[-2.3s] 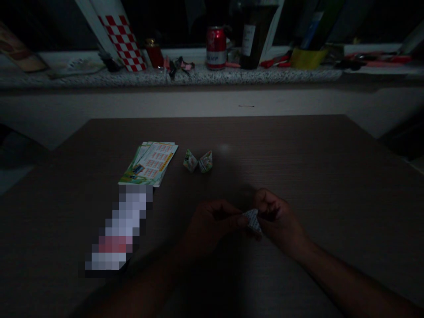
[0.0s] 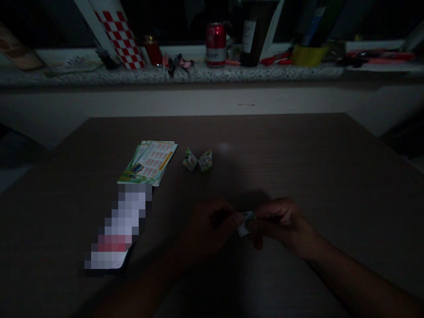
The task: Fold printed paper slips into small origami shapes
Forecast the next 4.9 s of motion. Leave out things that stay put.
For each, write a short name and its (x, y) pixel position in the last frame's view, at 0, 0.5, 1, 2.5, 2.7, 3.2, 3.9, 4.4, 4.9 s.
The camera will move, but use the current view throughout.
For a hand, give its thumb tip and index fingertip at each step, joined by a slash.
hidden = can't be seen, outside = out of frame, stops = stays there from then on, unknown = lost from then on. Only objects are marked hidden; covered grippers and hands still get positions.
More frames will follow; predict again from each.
small folded printed paper slip: (245, 223) (244, 224) (243, 230) (244, 210) (245, 212) (245, 225) (244, 218) (243, 215) (237, 203)
left hand: (241, 215)/(238, 227) (242, 216)/(243, 239) (242, 217)/(234, 237) (246, 221)/(242, 232) (249, 223)/(244, 236) (247, 223)/(244, 241) (243, 206)/(251, 234) (244, 205)/(247, 227) (234, 203)/(234, 212)
right hand: (248, 225)/(251, 236) (243, 220)/(250, 245) (242, 225)/(255, 248) (245, 218)/(257, 237) (245, 219)/(258, 239) (245, 213)/(249, 237) (252, 217)/(249, 228) (251, 214)/(248, 223) (248, 211)/(243, 212)

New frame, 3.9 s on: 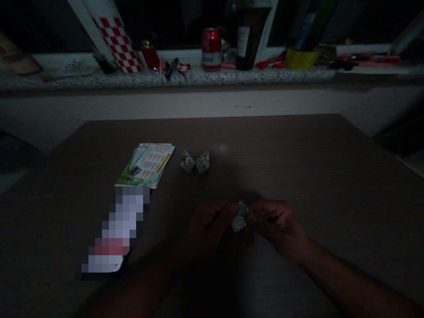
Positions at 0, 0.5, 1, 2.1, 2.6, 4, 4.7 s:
small folded printed paper slip: (240, 218) (239, 215) (234, 204) (241, 221) (247, 208) (250, 225) (229, 223)
left hand: (239, 206)/(248, 234) (239, 205)/(243, 227) (231, 203)/(230, 213) (235, 212)/(236, 218) (231, 209)/(233, 213) (247, 216)/(245, 230) (234, 214)/(231, 229)
right hand: (247, 217)/(245, 228) (246, 215)/(244, 224) (244, 212)/(239, 212) (241, 212)/(242, 219) (255, 192)/(252, 195) (252, 199)/(251, 200) (246, 225)/(238, 219)

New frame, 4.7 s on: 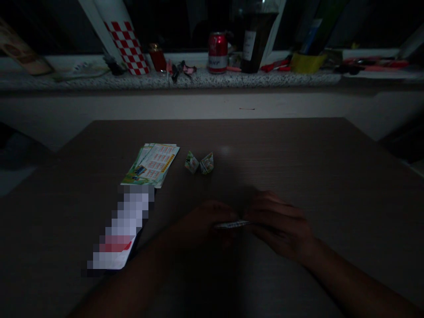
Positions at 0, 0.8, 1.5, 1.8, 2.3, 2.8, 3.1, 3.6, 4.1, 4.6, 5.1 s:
small folded printed paper slip: (233, 224) (242, 221) (246, 225) (246, 222) (246, 222) (247, 222) (240, 225) (246, 223) (246, 225) (258, 224) (256, 213)
left hand: (238, 215)/(235, 230) (239, 225)/(243, 221) (243, 228)/(246, 230) (240, 225)/(242, 226) (238, 225)/(241, 225) (239, 226)/(242, 227) (242, 229)/(246, 226) (240, 228)/(246, 231) (240, 226)/(244, 228) (241, 224)/(240, 228) (241, 221)/(239, 223)
right hand: (250, 227)/(243, 220) (249, 226)/(245, 220) (253, 231)/(249, 232) (252, 227)/(250, 225) (254, 227)/(253, 224) (252, 233)/(250, 220) (253, 230)/(249, 228) (255, 229)/(251, 228) (252, 229)/(249, 227) (249, 228)/(248, 226) (246, 221)/(248, 202)

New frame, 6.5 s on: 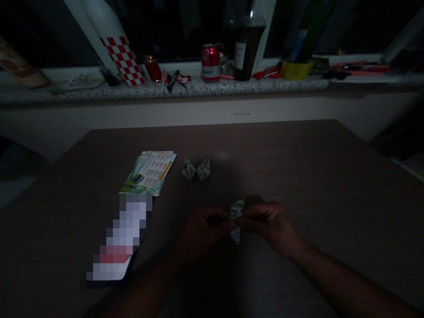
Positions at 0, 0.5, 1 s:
small folded printed paper slip: (237, 217) (236, 228) (238, 234)

